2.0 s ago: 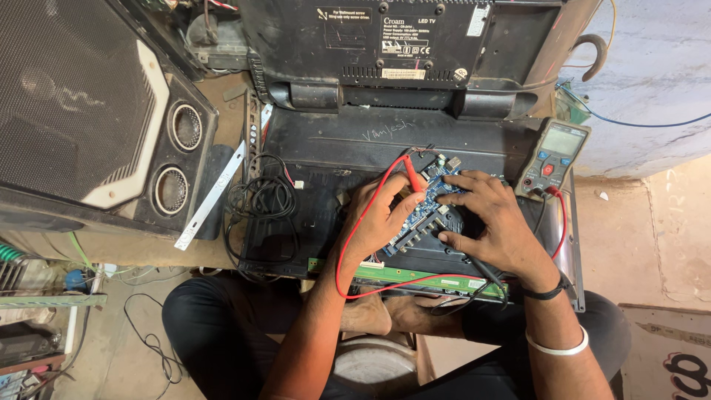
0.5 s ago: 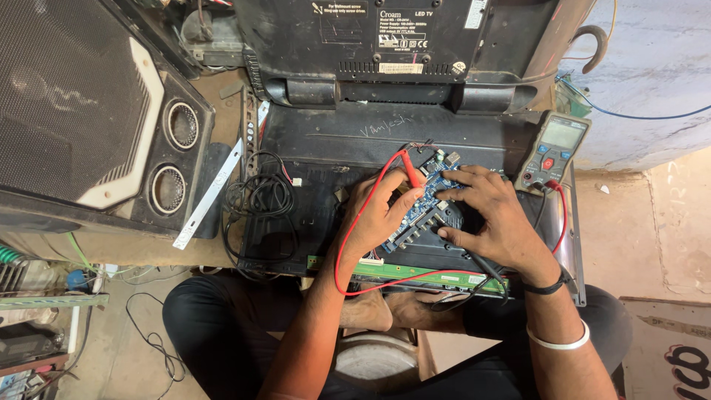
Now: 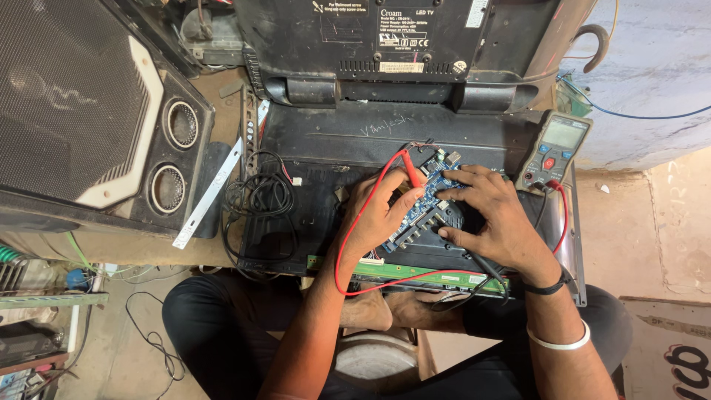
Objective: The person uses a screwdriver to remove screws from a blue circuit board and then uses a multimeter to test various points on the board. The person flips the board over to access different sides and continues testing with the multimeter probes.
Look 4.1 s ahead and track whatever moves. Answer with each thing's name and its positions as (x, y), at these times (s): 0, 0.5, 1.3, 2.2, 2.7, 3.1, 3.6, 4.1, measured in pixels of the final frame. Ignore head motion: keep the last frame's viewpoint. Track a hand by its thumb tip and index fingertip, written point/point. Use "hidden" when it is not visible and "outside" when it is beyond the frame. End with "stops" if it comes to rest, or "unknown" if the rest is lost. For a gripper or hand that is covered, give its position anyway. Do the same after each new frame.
red multimeter probe: (411, 171) (414, 170) (417, 172) (389, 172) stops
left hand: (422, 192)/(420, 181) (422, 192)/(418, 183) (424, 193)/(422, 183) (401, 182)/(400, 175) (397, 181)/(393, 175) stops

